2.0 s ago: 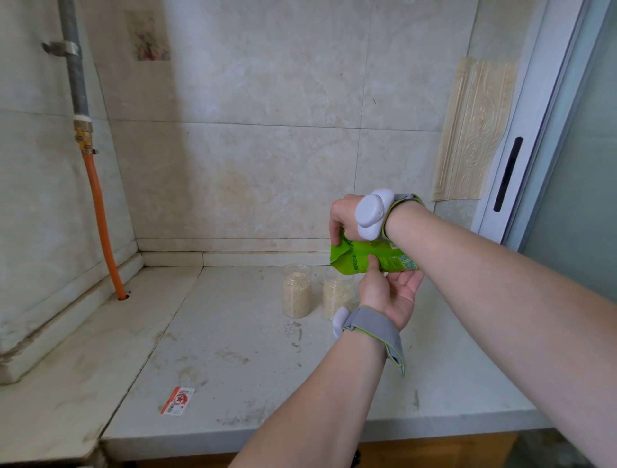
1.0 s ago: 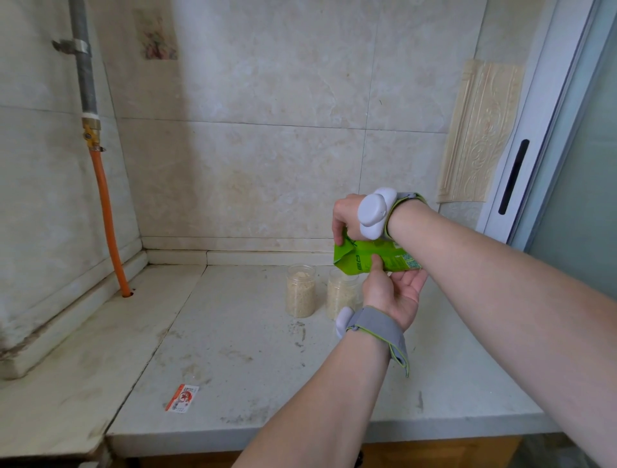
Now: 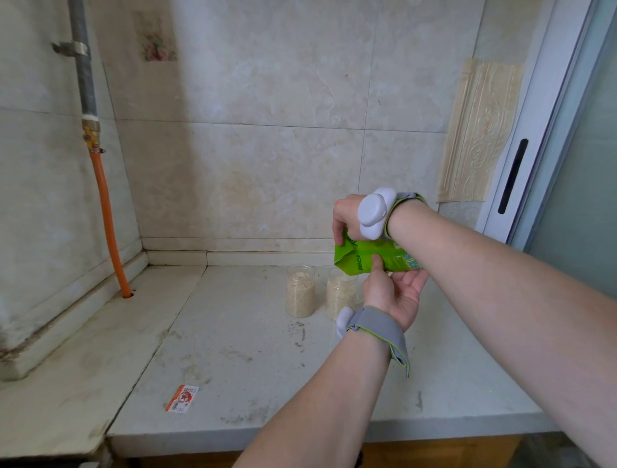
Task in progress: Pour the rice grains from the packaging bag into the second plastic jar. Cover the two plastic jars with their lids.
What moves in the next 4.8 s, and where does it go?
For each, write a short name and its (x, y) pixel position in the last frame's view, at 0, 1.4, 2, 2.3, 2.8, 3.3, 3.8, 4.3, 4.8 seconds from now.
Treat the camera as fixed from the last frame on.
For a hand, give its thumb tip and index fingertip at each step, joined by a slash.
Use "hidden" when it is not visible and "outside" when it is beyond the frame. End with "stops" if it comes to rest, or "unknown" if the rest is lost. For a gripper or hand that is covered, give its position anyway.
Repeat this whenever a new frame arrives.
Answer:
green rice bag: (377, 256) (388, 265) (399, 290) (384, 258) (325, 201) (287, 208) (278, 240) stops
left hand: (381, 253)/(405, 256) (385, 265)/(407, 271) (384, 286)/(389, 293) (373, 260)/(373, 263) (316, 208)/(306, 205) (279, 222)/(273, 216) (274, 245)/(270, 247) (256, 232)/(249, 231) (288, 238)/(287, 243)
right hand: (356, 224)/(341, 241) (369, 228)/(350, 241) (398, 239)/(383, 249) (408, 220)/(388, 204) (355, 178)/(348, 181) (314, 188)/(315, 209) (292, 217)/(296, 230) (300, 225)/(304, 234) (341, 234)/(338, 237)

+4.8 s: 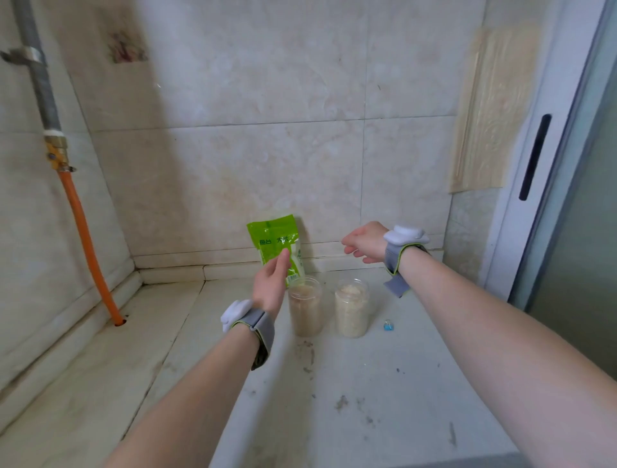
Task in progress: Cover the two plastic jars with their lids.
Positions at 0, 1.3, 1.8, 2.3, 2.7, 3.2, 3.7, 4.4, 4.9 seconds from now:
clear plastic jar of rice: (306, 308) (276, 308) (270, 309) (270, 312) (283, 318) (299, 322) (297, 322) stops
clear jar lid with label: hidden hidden hidden hidden (294, 267) (305, 262) (298, 278) (290, 300) (292, 304)
left hand: (287, 250)/(288, 255) (289, 314)/(274, 296) (283, 319)/(267, 297) (283, 323)/(267, 299) (296, 331)/(280, 305) (311, 333)/(297, 305) stops
right hand: (347, 240)/(343, 243) (315, 281)/(310, 268) unknown

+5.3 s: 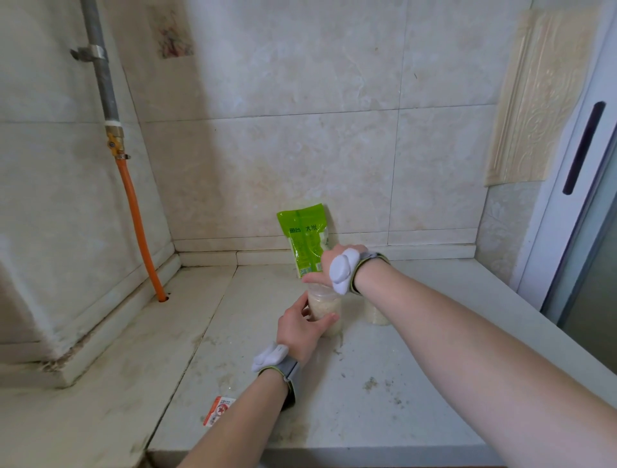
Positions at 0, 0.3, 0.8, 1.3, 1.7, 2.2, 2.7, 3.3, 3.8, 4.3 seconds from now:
clear plastic jar of rice: (325, 309) (325, 307) (325, 307) (340, 295) (349, 269) (350, 254) stops
clear plastic jar of rice: (375, 313) (375, 313) (375, 313) (375, 313) (375, 313) (375, 313) (375, 313) (378, 296) (374, 298) (367, 298)
clear jar lid with label: (323, 289) (321, 282) (324, 282) (337, 273) (347, 249) (348, 237) stops
left hand: (337, 315)/(324, 293) (337, 314)/(323, 292) (337, 315)/(321, 292) (346, 306)/(329, 289) (350, 280)/(335, 270) (341, 271)/(341, 264) (352, 245)/(357, 255) (395, 308)/(376, 284) (388, 308)/(375, 286) (385, 308)/(366, 289)
right hand: (312, 276)/(334, 274) (313, 296)/(304, 278) (313, 297)/(306, 274) (327, 279)/(337, 266) (362, 243)/(354, 247) (357, 239)/(354, 240) (399, 240)/(378, 241) (408, 288)/(393, 277) (388, 303)/(388, 297) (395, 295)/(400, 272)

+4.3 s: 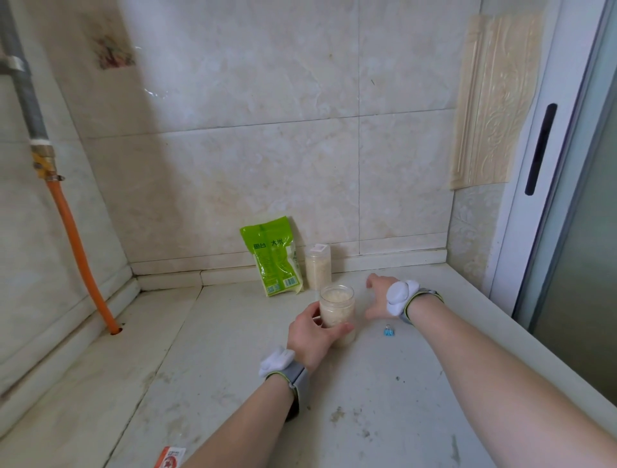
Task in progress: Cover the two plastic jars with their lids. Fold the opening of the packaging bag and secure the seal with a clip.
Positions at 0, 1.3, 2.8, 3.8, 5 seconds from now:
clear plastic jar of rice: (337, 314) (333, 309) (333, 314) (348, 299) (335, 263)
clear jar lid with label: (367, 300) (332, 284) (332, 295) (345, 276) (336, 246)
left hand: (353, 325)/(333, 305) (348, 323)/(328, 299) (349, 322)/(331, 305) (340, 308)/(335, 303) (326, 278)/(314, 269)
right hand: (365, 310)/(370, 283) (332, 298)/(321, 277) (312, 288)/(341, 293) (361, 283)/(353, 278) (347, 272)/(340, 244)

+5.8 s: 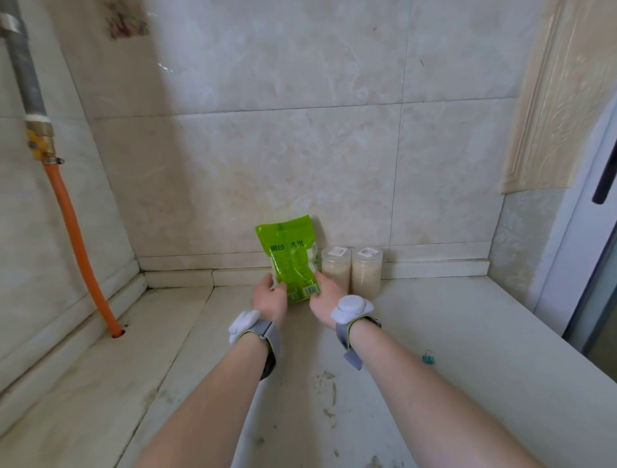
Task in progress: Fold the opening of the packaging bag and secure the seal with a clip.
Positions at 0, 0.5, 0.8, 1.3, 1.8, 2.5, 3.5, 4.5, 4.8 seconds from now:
green rice bag: (292, 259) (294, 272) (322, 286) (337, 302) (328, 302) (343, 319) (351, 332) (349, 331) (352, 326)
left hand: (284, 283)/(281, 277) (286, 297)/(282, 290) (311, 318)/(308, 307) (338, 317)/(329, 304) (328, 298)/(317, 312) (320, 297)/(325, 294) (317, 299)/(320, 283) (318, 300)/(321, 293) (319, 300)/(320, 305)
right hand: (317, 296)/(314, 269) (315, 301)/(319, 278) (341, 308)/(345, 289) (346, 310)/(353, 298) (339, 311)/(342, 310) (352, 303)/(362, 316) (381, 300)/(373, 302) (380, 292)/(371, 289) (408, 282)/(402, 287)

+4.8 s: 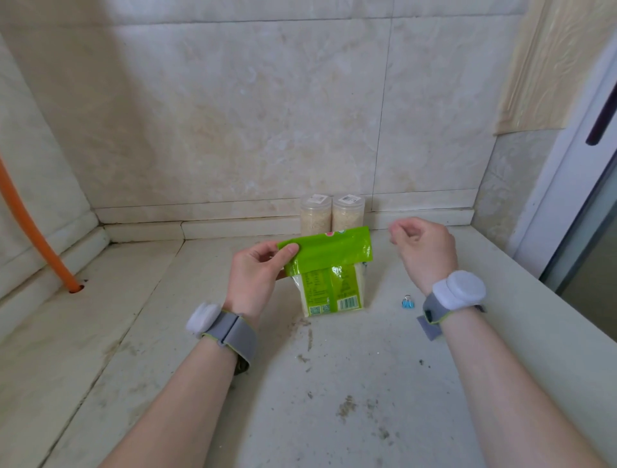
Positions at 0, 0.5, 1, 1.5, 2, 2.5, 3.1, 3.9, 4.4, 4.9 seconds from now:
green rice bag: (329, 272) (328, 271) (329, 272) (332, 268) (333, 272) (334, 276) (336, 277) (333, 278) (328, 270) (298, 253)
small blue binder clip: (408, 303) (412, 309) (405, 310) (377, 278) (342, 239) (343, 247) (339, 243) (339, 250) (320, 232) (320, 232)
left hand: (294, 247)/(295, 251) (294, 246)/(294, 250) (295, 246)/(296, 249) (298, 242)/(301, 239) (315, 245)/(320, 244) (320, 246)/(323, 244) (312, 244)/(316, 243) (313, 245)/(315, 247) (316, 263)/(307, 250) (295, 272)/(281, 259)
right hand: (390, 226)/(384, 231) (396, 306)/(405, 301) (402, 309)/(400, 306) (391, 226)/(397, 229) (346, 240)/(359, 240) (346, 243)/(354, 245) (347, 234)/(341, 237) (324, 257)/(340, 267) (349, 242)/(352, 228) (324, 258)/(337, 243)

